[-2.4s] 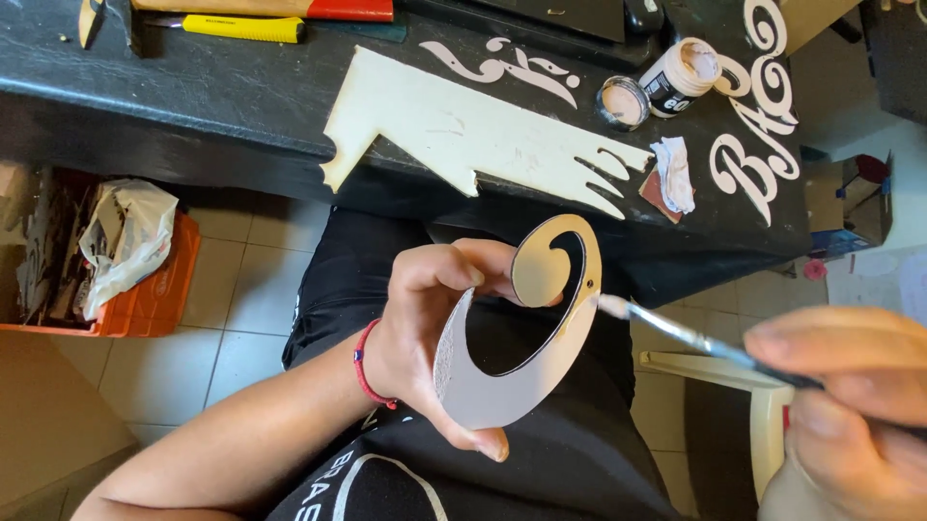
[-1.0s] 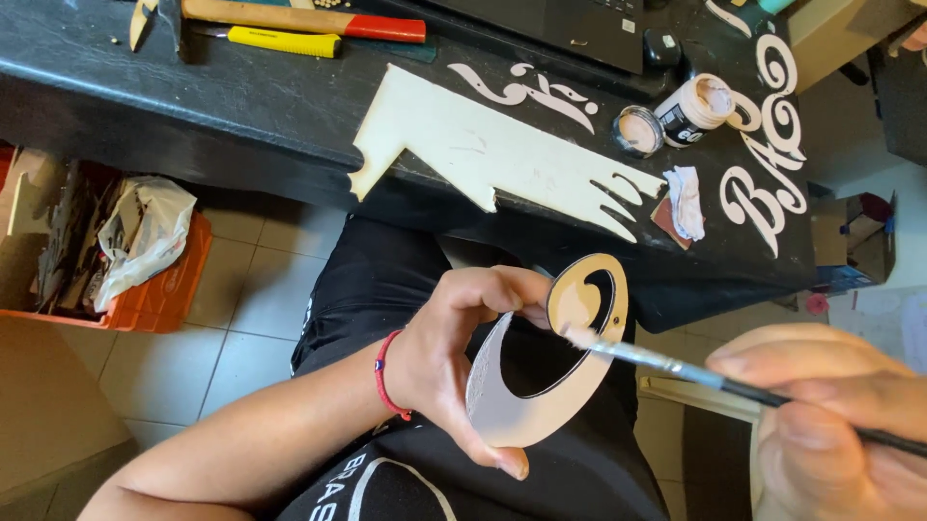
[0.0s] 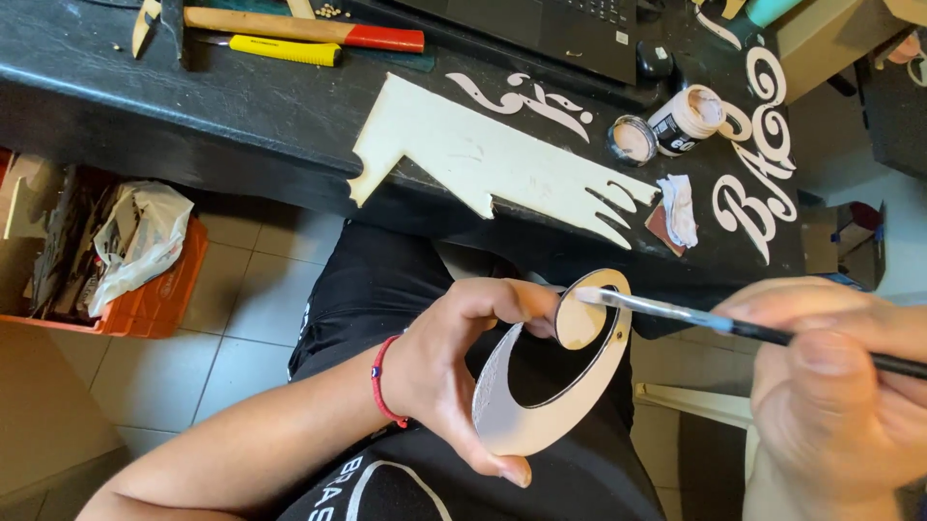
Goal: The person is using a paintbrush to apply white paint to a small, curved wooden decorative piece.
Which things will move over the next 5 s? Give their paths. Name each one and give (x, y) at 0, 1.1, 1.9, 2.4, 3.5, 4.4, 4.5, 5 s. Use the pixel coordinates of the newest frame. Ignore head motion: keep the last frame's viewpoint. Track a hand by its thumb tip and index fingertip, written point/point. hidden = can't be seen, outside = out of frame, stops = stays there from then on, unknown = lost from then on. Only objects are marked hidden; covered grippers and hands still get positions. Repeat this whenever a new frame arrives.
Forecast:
black-handled paintbrush: (753, 331) (769, 347) (753, 429) (760, 363) (784, 380) (768, 432) (766, 416) (787, 425)
curly wooden letter C: (558, 384) (557, 387) (553, 390) (552, 394) (548, 399) stops
left hand: (506, 482)/(522, 321) (511, 487)/(522, 329) (506, 490)/(510, 326) (503, 494)/(508, 333) (495, 503)/(504, 332) stops
right hand: (824, 345)/(816, 333) (792, 341)/(805, 347) (792, 453)/(795, 422) (813, 357)/(810, 350) (858, 377)/(831, 377) (833, 478)/(837, 439) (803, 447)/(816, 422) (865, 490)/(861, 446)

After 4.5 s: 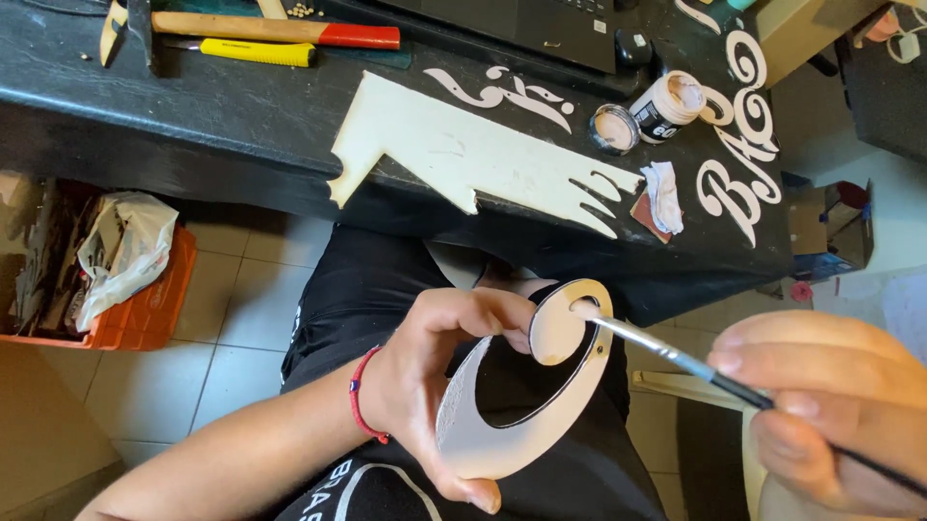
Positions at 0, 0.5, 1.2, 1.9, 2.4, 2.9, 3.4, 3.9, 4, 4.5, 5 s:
black-handled paintbrush: (753, 398) (774, 406) (726, 444) (726, 410) (793, 403) (805, 411) (727, 480) (735, 402) (738, 390) (744, 429) (737, 438)
curly wooden letter C: (530, 398) (530, 392) (528, 393) (527, 393) (530, 403) (526, 388) (538, 370) (527, 379) (527, 382) (519, 377) (518, 381)
left hand: (476, 503)/(485, 332) (480, 496)/(486, 326) (477, 497)/(487, 327) (481, 500)/(488, 326) (477, 510)/(493, 333) (477, 496)/(484, 318) (506, 476)/(496, 319) (499, 488)/(486, 333) (498, 489)/(485, 330) (483, 481)/(476, 310) (479, 485)/(481, 313)
right hand: (790, 427)/(801, 401) (852, 467)/(846, 424) (754, 481)/(769, 452) (780, 428)/(779, 408) (859, 434)/(839, 413) (885, 457)/(830, 397) (761, 508)/(763, 450) (787, 418)/(775, 412) (799, 413)/(797, 400) (824, 470)/(795, 424) (753, 468)/(720, 399)

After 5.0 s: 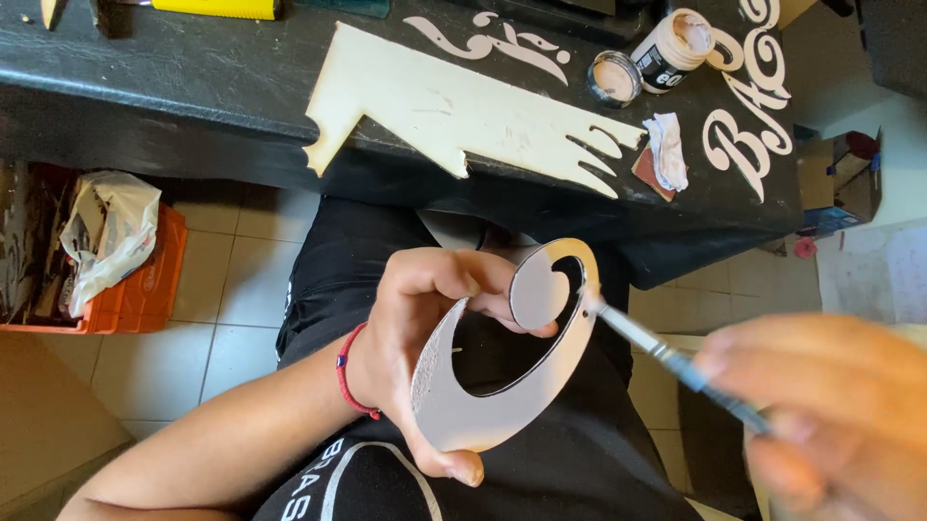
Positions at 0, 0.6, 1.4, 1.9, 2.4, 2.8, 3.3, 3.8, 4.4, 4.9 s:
black-handled paintbrush: (746, 412) (776, 339) (783, 367) (695, 507) (734, 439) (726, 443) (747, 364) (652, 446) (745, 501) (793, 441)
curly wooden letter C: (507, 366) (492, 369) (482, 380) (482, 384) (483, 389) (493, 403) (484, 391) (474, 388) (479, 389) (475, 404)
left hand: (469, 478)/(463, 294) (443, 472)/(453, 288) (423, 481)/(450, 298) (428, 486)/(449, 303) (433, 493)/(459, 314) (434, 503)/(465, 331) (422, 478)/(460, 309) (410, 457)/(457, 306) (406, 468)/(460, 302) (403, 473)/(457, 318)
right hand: (762, 443)/(728, 373) (876, 398)/(830, 363) (896, 445)/(850, 370) outside/(674, 474) (746, 459)/(801, 469) (767, 502)/(807, 467) (851, 421)/(822, 378) (664, 479)/(653, 436) outside/(757, 475) (867, 478)/(797, 418)

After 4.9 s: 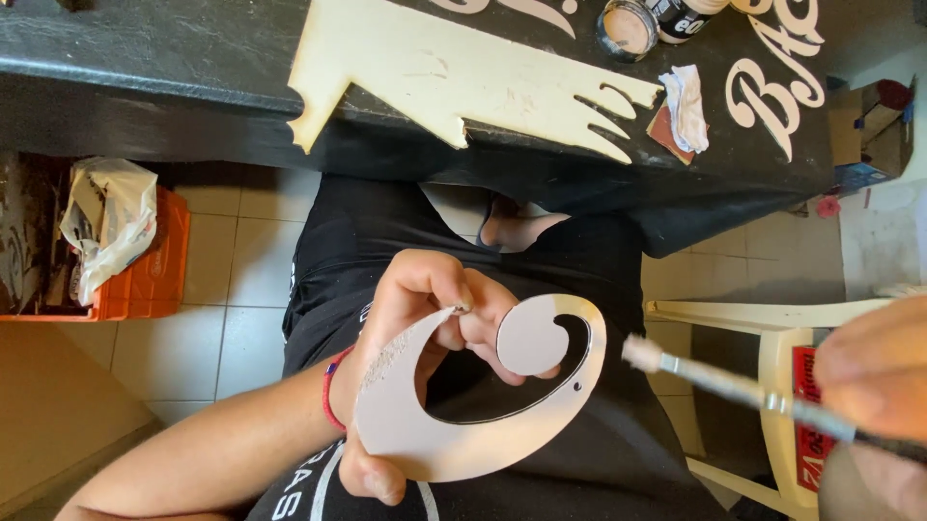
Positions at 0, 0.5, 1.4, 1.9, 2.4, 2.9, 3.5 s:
black-handled paintbrush: (833, 426) (796, 422) (822, 391) (719, 247) (761, 271) (762, 308) (719, 295)
left hand: (403, 480)/(458, 305) (422, 381)/(464, 305) (409, 385)/(476, 309) (374, 418)/(488, 320) (356, 406)/(490, 317) (351, 395)/(495, 327) (346, 392)/(500, 328)
right hand: (920, 466)/(838, 399) (878, 453)/(804, 409) (905, 399)/(845, 350) (730, 225)/(712, 234) (789, 233)/(758, 243) (800, 271)/(768, 265) (779, 252)/(738, 253)

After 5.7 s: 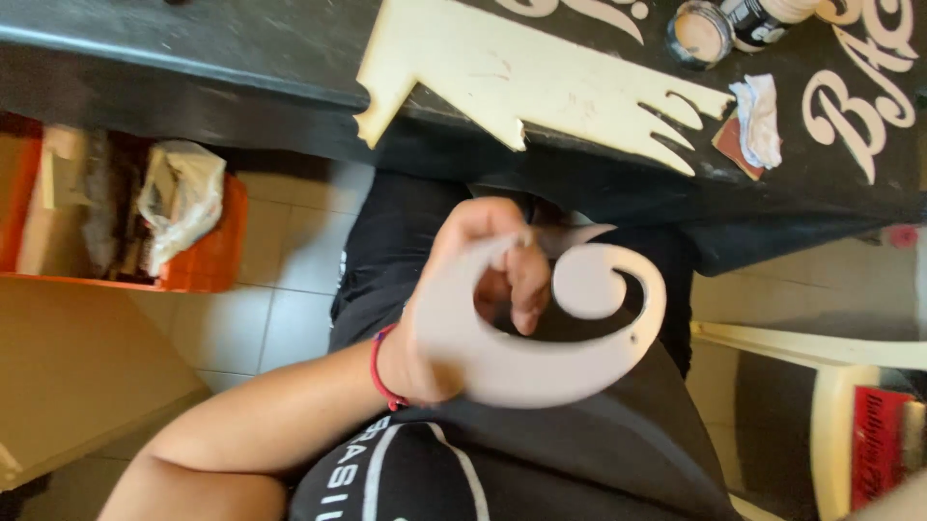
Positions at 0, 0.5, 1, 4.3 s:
black-handled paintbrush: hidden hidden (859, 350) (868, 320)
curly wooden letter C: (536, 330) (529, 148) (517, 86) outside
left hand: (417, 353)/(513, 251) (396, 149)/(542, 179) (392, 96)/(542, 120) outside

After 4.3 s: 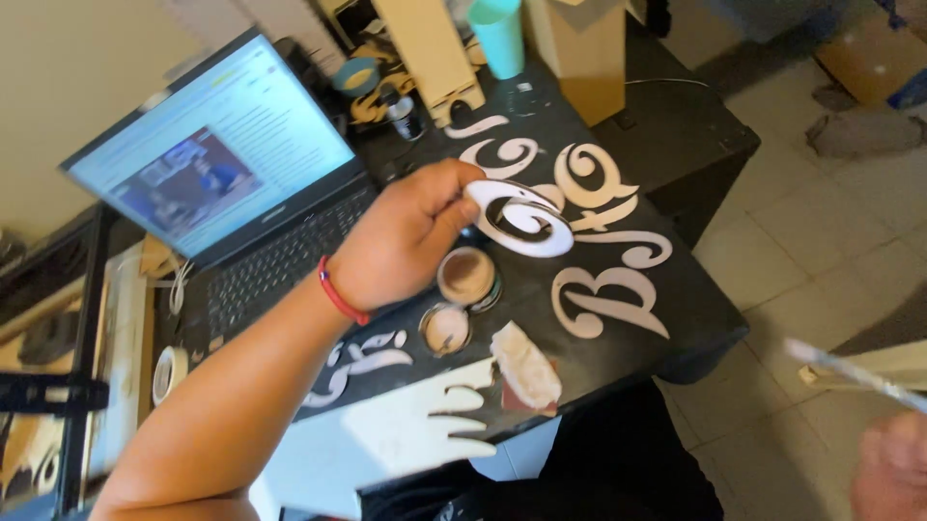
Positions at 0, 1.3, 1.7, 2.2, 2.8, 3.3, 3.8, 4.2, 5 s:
black-handled paintbrush: (876, 384) outside outside outside outside outside outside outside (489, 227)
curly wooden letter O: (519, 219) outside outside outside outside outside outside outside outside
left hand: (474, 202)/(490, 199) outside outside outside outside outside outside outside outside
right hand: outside/(926, 477) outside outside outside outside outside outside outside (474, 238)/(470, 239)

